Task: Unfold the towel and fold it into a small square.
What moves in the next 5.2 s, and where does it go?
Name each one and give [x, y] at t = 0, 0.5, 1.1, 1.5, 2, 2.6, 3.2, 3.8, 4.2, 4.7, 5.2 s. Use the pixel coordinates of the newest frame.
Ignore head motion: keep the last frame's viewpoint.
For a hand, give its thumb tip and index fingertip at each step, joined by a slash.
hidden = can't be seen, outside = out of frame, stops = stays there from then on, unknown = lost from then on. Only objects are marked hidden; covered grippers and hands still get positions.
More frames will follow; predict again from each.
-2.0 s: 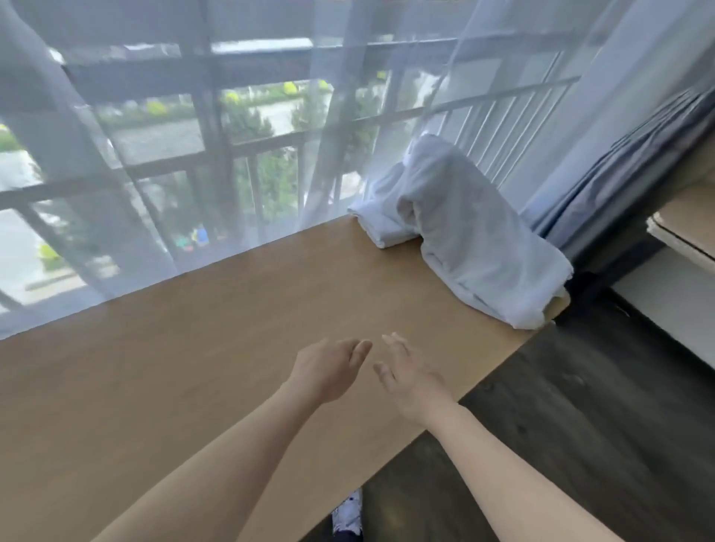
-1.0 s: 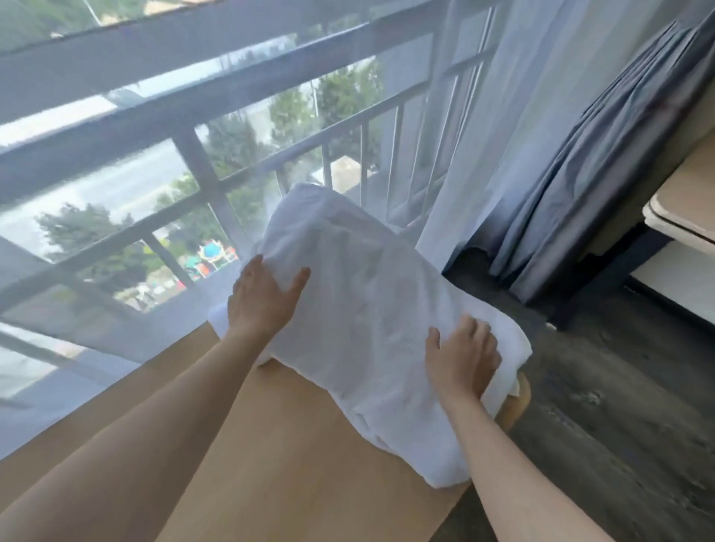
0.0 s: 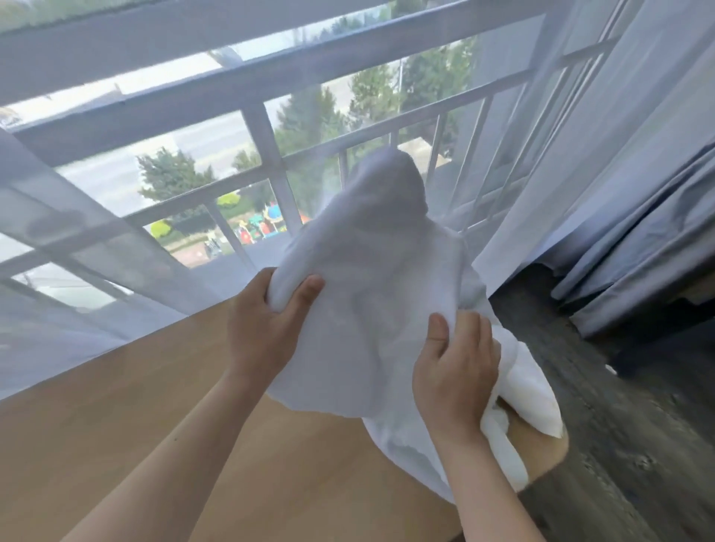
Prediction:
white towel: [374, 313] outside outside outside outside outside outside outside outside outside outside
left hand: [316, 279]/[300, 300] outside outside outside outside outside outside outside outside outside outside
right hand: [441, 315]/[444, 335] [74, 517]/[120, 513] outside outside outside outside outside outside outside outside outside

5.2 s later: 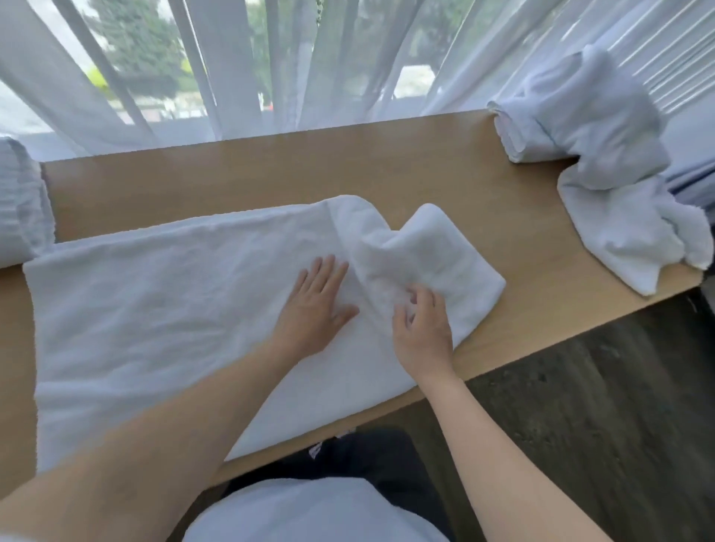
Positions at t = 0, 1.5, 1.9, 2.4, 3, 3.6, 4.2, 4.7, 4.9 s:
white towel: [257, 318] [408, 295] [418, 275] [422, 276] [372, 269] [345, 284] [329, 280] [334, 266] [333, 264]
left hand: [355, 304]/[340, 258] [517, 229]/[461, 269] [491, 198]/[466, 183] [482, 201]/[453, 188] [444, 248]/[423, 212] [406, 293]/[386, 259] [386, 245]/[364, 215] [388, 231]/[368, 200] [389, 230]/[369, 199]
right hand: [399, 303]/[406, 286] [484, 264]/[481, 284] [506, 273]/[508, 296] [524, 260]/[526, 281] [482, 262]/[482, 235] [453, 271]/[459, 239] [460, 184]/[473, 163] [439, 195]/[448, 172] [428, 252]/[435, 223]

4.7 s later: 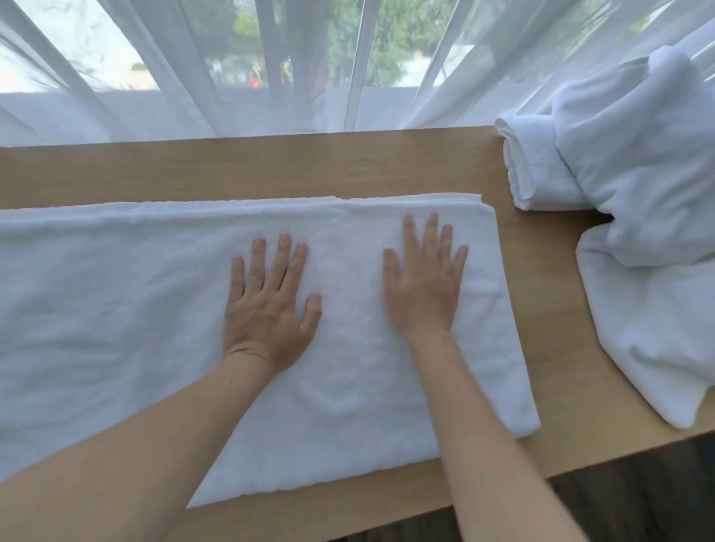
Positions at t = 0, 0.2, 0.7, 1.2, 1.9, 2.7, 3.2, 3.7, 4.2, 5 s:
white towel: [218, 341] [216, 339] [205, 356] [197, 357] [235, 357] [220, 349] [216, 351] [212, 347] [211, 350] [200, 355]
left hand: [311, 295]/[295, 245] [312, 294]/[295, 244] [312, 360]/[306, 306] [298, 383]/[292, 329] [67, 385]/[63, 331] [68, 423]/[64, 364] [107, 353]/[114, 297] [128, 265]/[104, 204] [139, 231]/[119, 214] [57, 250]/[45, 210]
right hand: [392, 252]/[413, 219] [362, 331]/[381, 289] [412, 384]/[435, 340] [442, 392]/[475, 353] [140, 396]/[159, 339] [148, 391]/[165, 335] stops

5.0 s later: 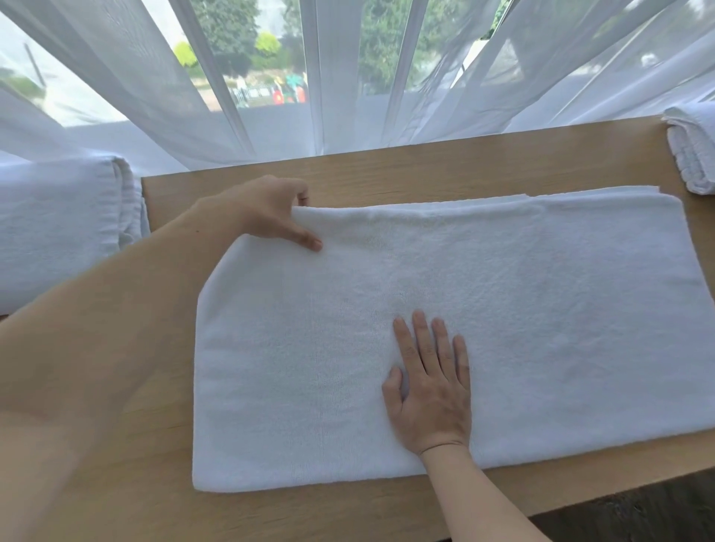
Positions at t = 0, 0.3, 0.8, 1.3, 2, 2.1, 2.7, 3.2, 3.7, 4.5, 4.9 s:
white towel: [452, 335] [454, 335] [461, 332] [471, 331] [462, 337] [454, 335] [508, 307] [580, 298] [493, 347] [347, 348] [335, 351]
left hand: [322, 248]/[300, 215] [322, 238]/[276, 228] [366, 368]/[354, 317] [336, 397]/[322, 344] [449, 388]/[418, 334] [487, 375]/[455, 322] [693, 268]/[665, 219] outside/[685, 198] [545, 210]/[520, 200] [224, 278]/[204, 265] [243, 287]/[215, 296]
right hand: [398, 368]/[406, 320] [398, 368]/[406, 320] [401, 367]/[407, 320] [402, 368]/[406, 321] [477, 372]/[484, 327] [530, 364]/[541, 321] [707, 335]/outside outside [523, 336]/[547, 355] [234, 411]/[228, 418] [224, 446]/[254, 421]

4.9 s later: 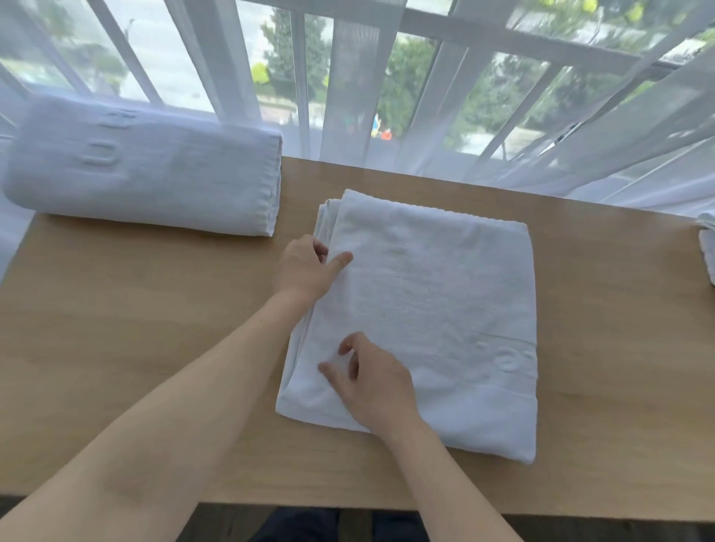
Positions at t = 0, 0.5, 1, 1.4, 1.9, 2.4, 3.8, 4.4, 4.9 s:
white towel: [416, 318] [408, 319] [408, 319] [408, 322] [412, 322] [412, 321] [409, 316] [455, 312] [435, 302]
left hand: [350, 253]/[326, 255] [331, 269]/[320, 267] [331, 254]/[317, 247] [341, 270]/[319, 256] [328, 325]/[308, 320] [295, 376]/[279, 387] [364, 382]/[347, 339] [347, 260]/[343, 228] [424, 313]/[413, 272]
right hand: [319, 363]/[339, 356] [305, 414]/[319, 412] [298, 407]/[311, 407] [299, 416]/[304, 415] [402, 372]/[399, 357] [449, 368]/[452, 334] [453, 366]/[457, 329] [418, 386]/[429, 361] [455, 289]/[451, 253]

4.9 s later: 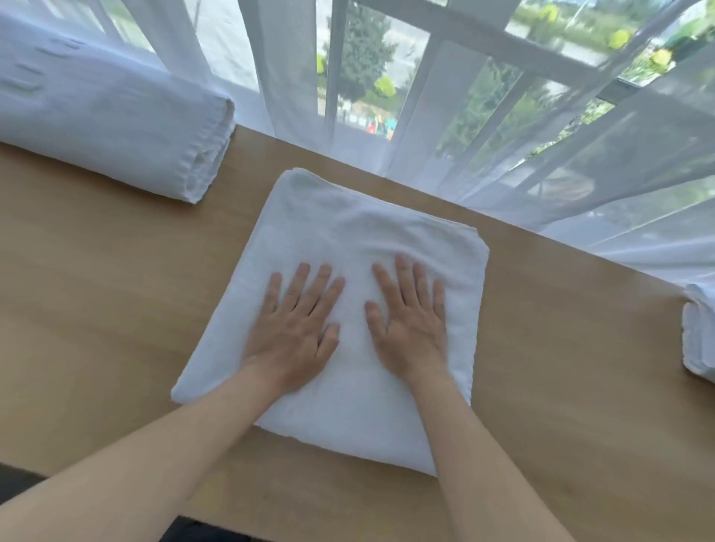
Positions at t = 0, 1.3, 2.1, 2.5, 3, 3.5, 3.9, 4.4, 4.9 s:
white towel: [349, 313] [356, 309] [349, 317] [351, 299] [379, 259] [378, 244] [376, 240] [380, 238] [377, 243]
left hand: [331, 322]/[333, 275] [337, 245]/[342, 208] [195, 404]/[230, 362] [229, 331]/[251, 303] [288, 195]/[298, 204] [296, 165]/[280, 206] [361, 190]/[355, 171] [350, 193]/[347, 163] [313, 170]/[270, 210]
right hand: [374, 303]/[382, 263] [348, 358]/[374, 317] [330, 438]/[346, 382] [358, 378]/[367, 378] [465, 291]/[494, 300] [460, 202]/[486, 220] [471, 202]/[485, 224] [418, 219]/[433, 197] [465, 222]/[504, 226]

